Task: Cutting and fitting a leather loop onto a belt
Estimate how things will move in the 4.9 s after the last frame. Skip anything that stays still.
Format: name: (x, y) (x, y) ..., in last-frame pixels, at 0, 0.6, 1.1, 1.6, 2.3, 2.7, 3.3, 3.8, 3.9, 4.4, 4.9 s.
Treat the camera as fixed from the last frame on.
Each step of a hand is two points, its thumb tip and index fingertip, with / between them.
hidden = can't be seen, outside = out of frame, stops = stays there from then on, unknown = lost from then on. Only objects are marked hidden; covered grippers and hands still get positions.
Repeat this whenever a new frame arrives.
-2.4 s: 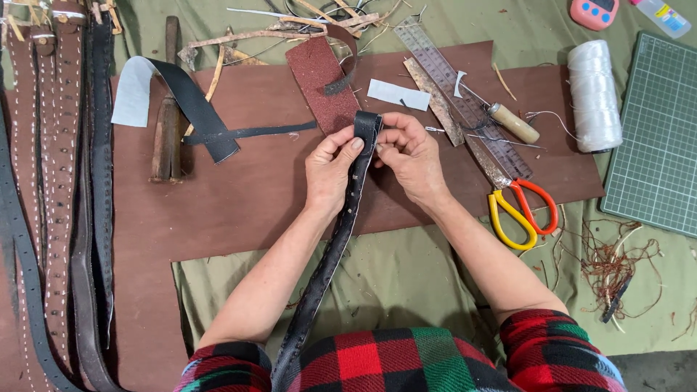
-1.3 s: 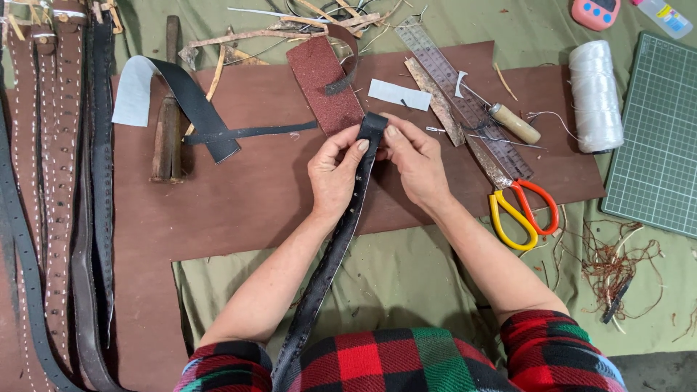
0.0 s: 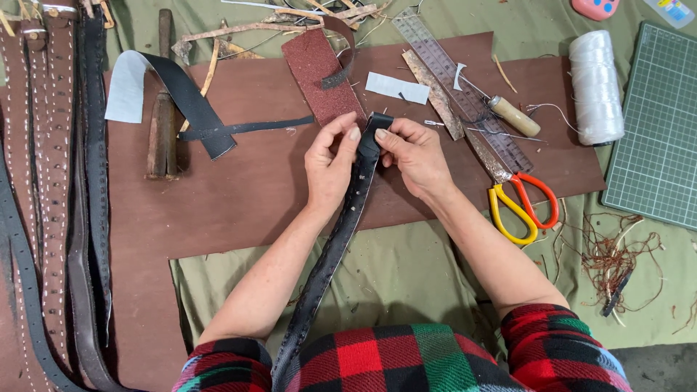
left hand: (356, 130)/(351, 113) (361, 129)/(362, 110) (366, 128)/(365, 120) (361, 143)/(361, 142) (368, 152)/(368, 144) (372, 135)/(371, 128) (351, 128)/(351, 125) (355, 126)/(350, 112) (356, 127)/(346, 105) (361, 131)/(354, 110) (377, 142)/(369, 120)
right hand: (377, 132)/(378, 135) (376, 133)/(375, 133) (377, 129)/(373, 131) (383, 126)/(381, 133) (383, 125)/(383, 131) (382, 124)/(380, 129) (364, 154)/(371, 152) (364, 148)/(374, 125) (364, 145)/(376, 118) (377, 130)/(383, 106) (383, 123)/(385, 107)

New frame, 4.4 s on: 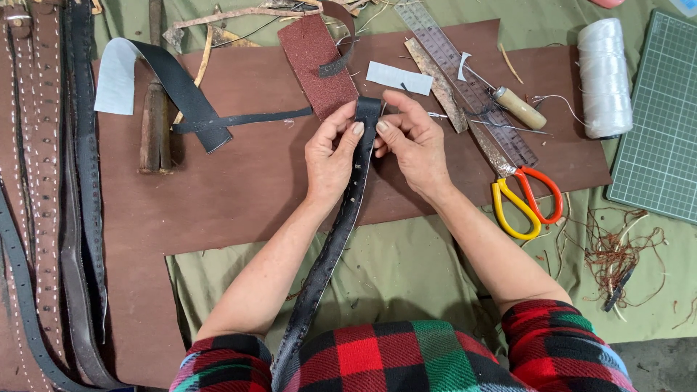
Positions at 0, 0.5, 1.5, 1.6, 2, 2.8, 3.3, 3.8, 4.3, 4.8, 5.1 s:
wide black leather strip with white backing: (162, 65) (162, 65) (162, 65) (162, 65) (162, 65) (162, 65) (160, 67) (160, 57) (242, 134) (307, 139) (318, 152)
left hand: (362, 123)/(355, 101) (378, 135)/(370, 112) (382, 139)/(376, 121) (383, 140)/(375, 120) (374, 134)/(372, 124) (365, 128)/(364, 118) (126, 71)/(144, 54) (163, 72)/(166, 75) (265, 74)/(277, 72) (319, 91)/(327, 86) (356, 121)/(362, 111)
right hand: (379, 122)/(385, 97) (385, 115)/(387, 98) (386, 113)/(387, 106) (385, 114)/(388, 106) (383, 115)/(385, 102) (376, 125)/(377, 128) (380, 123)/(383, 128) (379, 125)/(384, 130) (379, 126)/(381, 131) (378, 123)/(378, 125) (377, 125)/(376, 125)

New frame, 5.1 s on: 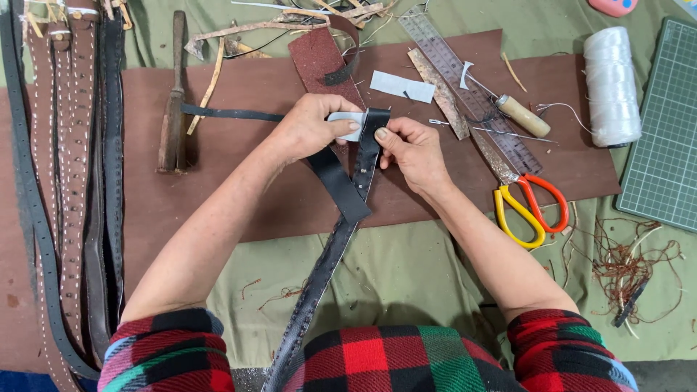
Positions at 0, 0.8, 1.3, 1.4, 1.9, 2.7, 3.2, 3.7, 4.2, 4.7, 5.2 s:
black stitched leather belt: (340, 238) (339, 239) (339, 241) (339, 241) (340, 240) (339, 241) (340, 242) (350, 230) (351, 227) (351, 219) (346, 205)
wide black leather strip with white backing: (320, 156) (324, 160) (321, 161) (321, 164) (358, 167) (393, 158) (382, 159) (297, 144) (206, 142) (195, 137) (195, 137)
left hand: (355, 127)/(362, 117) (368, 133)/(370, 116) (365, 111)/(367, 114) (346, 84)/(366, 112) (370, 131)/(367, 118) (373, 128)/(376, 118) (375, 127)/(362, 107) (301, 143)/(299, 107) (225, 145)/(178, 114) (374, 131)/(369, 121) (386, 102)/(385, 89)
right hand: (376, 130)/(376, 131) (377, 130)/(378, 135) (380, 131)/(380, 137) (380, 130)/(381, 137) (378, 129)/(379, 134) (383, 128)/(383, 130) (382, 129)/(381, 129) (385, 129)/(385, 131) (384, 121)/(384, 126) (391, 116)/(393, 121) (397, 93)/(396, 96)

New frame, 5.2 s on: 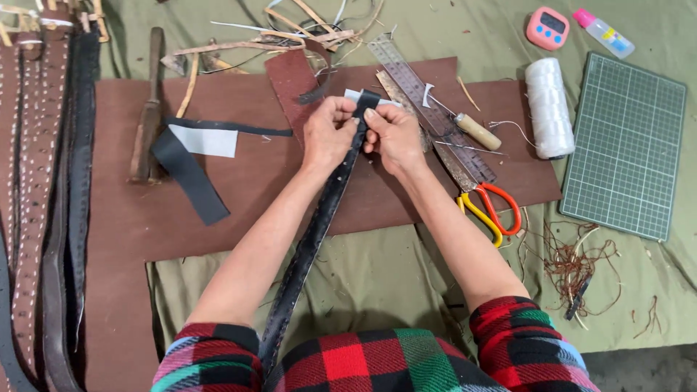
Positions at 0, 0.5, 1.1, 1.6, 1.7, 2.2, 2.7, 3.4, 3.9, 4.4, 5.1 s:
black stitched leather belt: (320, 219) (317, 222) (315, 224) (313, 221) (313, 220) (312, 235) (298, 243) stops
awl with wooden handle: (472, 127) (472, 127) (444, 103) (357, 109) (355, 110) (362, 108) stops
left hand: (356, 119)/(355, 107) (353, 125)/(355, 113) (346, 126)/(351, 115) (344, 125)/(347, 119) (345, 128)/(346, 122) (341, 162)/(344, 155) (338, 218)/(344, 208) (246, 207)/(257, 207) (167, 156)/(128, 145) (168, 158)/(130, 141) (206, 160)/(163, 146)
right hand: (366, 111)/(366, 114) (402, 127)/(407, 109) (444, 127)/(457, 103) (363, 131)/(359, 113) (366, 132)/(361, 114) (361, 135)/(373, 103) (407, 176)/(413, 154) (465, 188)/(469, 175) (465, 186)/(468, 175) (455, 184)/(467, 170) (474, 224)/(483, 188)

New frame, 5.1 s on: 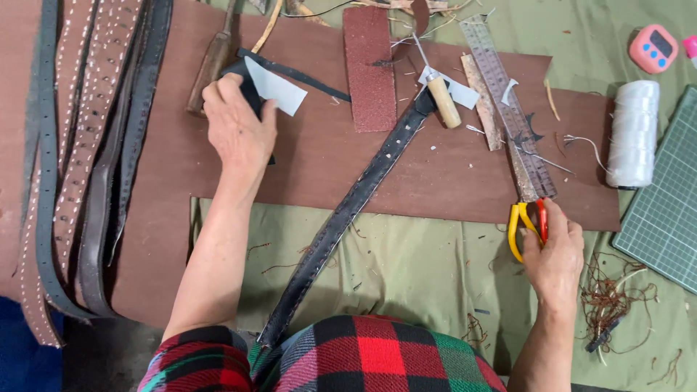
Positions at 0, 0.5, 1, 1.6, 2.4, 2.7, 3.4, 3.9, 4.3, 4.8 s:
wide black leather strip with white backing: (242, 83) (238, 97) (386, 178) (446, 147) (426, 172) (404, 96) (368, 98) (370, 102) (371, 107) (370, 108)
scissors with red and yellow handles: (528, 195) (578, 212) (466, 174) (505, 139) (485, 140) (461, 119) (444, 173) (437, 224) (429, 223) (429, 223)
left hand: (274, 105)/(238, 81) (226, 105)/(227, 77) (372, 176)/(372, 133) (452, 133)/(445, 145) (414, 154)/(423, 163) (402, 85)/(394, 97) (394, 170)/(395, 162) (411, 174)/(405, 152) (413, 178)/(408, 155) (414, 183)/(409, 158)
right hand: (528, 233)/(549, 199) (545, 232)/(559, 207) (442, 209)/(435, 177) (446, 167)/(472, 134) (435, 185)/(453, 144) (410, 155)/(431, 123) (431, 206)/(435, 172) (439, 251)/(429, 223) (434, 250)/(424, 221) (436, 247)/(422, 224)

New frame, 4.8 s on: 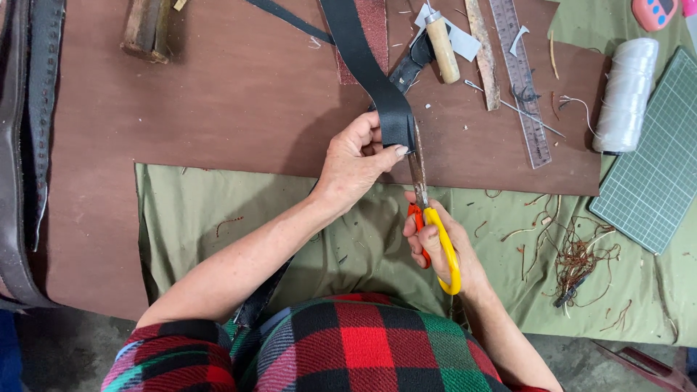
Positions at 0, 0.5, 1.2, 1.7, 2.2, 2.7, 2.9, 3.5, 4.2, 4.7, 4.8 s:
wide black leather strip with white backing: (355, 57) (357, 59) (358, 58) (359, 59) (363, 65) (365, 69) (367, 71) (367, 75) (361, 81) (364, 88) (365, 88)
left hand: (405, 150)/(400, 122) (392, 125)/(392, 134) (399, 143)/(397, 127) (397, 144)/(394, 124) (402, 155)/(399, 134) (399, 149)/(394, 130) (393, 140)/(390, 134) (392, 147)/(390, 137) (394, 158)/(392, 145) (392, 143)/(393, 130) (394, 143)/(394, 129)
right hand: (428, 223)/(408, 195) (425, 219)/(406, 197) (421, 222)/(405, 204) (413, 223)/(403, 207) (417, 223)/(404, 204) (408, 224)/(402, 210) (410, 225)/(399, 211) (405, 227)/(398, 213) stops

